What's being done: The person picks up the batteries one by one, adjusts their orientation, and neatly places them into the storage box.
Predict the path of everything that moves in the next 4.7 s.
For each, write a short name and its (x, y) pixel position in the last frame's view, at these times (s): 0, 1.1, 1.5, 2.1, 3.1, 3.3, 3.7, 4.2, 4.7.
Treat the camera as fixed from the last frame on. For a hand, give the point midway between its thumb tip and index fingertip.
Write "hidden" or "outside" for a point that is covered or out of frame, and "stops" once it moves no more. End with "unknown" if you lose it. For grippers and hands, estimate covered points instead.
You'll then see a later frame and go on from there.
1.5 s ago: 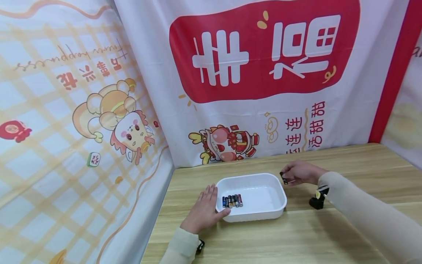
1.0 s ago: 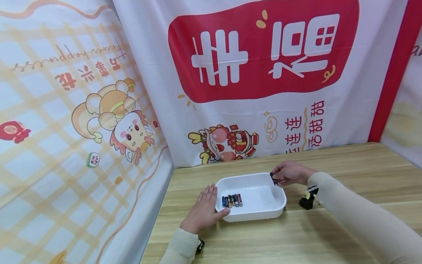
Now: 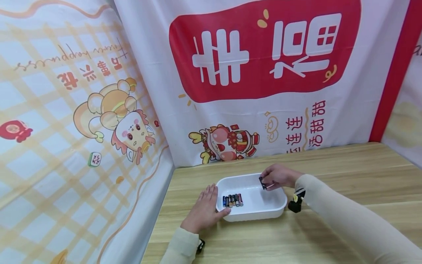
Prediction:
black battery: (262, 183) (253, 191) (250, 194) (246, 197) stops
right hand: (258, 181) (248, 188) (245, 191) (241, 194) stops

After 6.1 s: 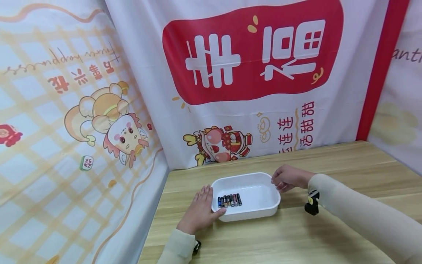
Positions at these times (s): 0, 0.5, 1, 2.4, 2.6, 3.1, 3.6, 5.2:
black and copper battery: (311, 195) (311, 195) (311, 195) (308, 196) (307, 194) (303, 188) (292, 181) (263, 179)
right hand: (268, 183) (285, 185) (298, 185) (302, 192) (302, 191) (298, 186) (286, 178) (257, 176)

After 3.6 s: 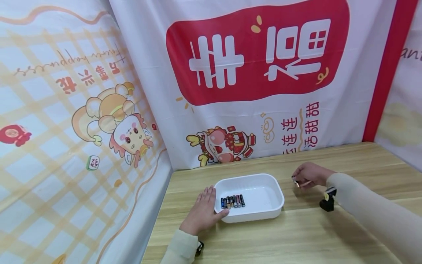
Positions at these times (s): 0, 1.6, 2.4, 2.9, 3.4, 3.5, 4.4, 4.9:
black and copper battery: (296, 183) (266, 180) (256, 187) (253, 191) (249, 195) (249, 196) (245, 199) (245, 199)
right hand: (290, 179) (260, 177) (251, 183) (248, 187) (245, 192) (244, 193) (241, 194) (240, 193)

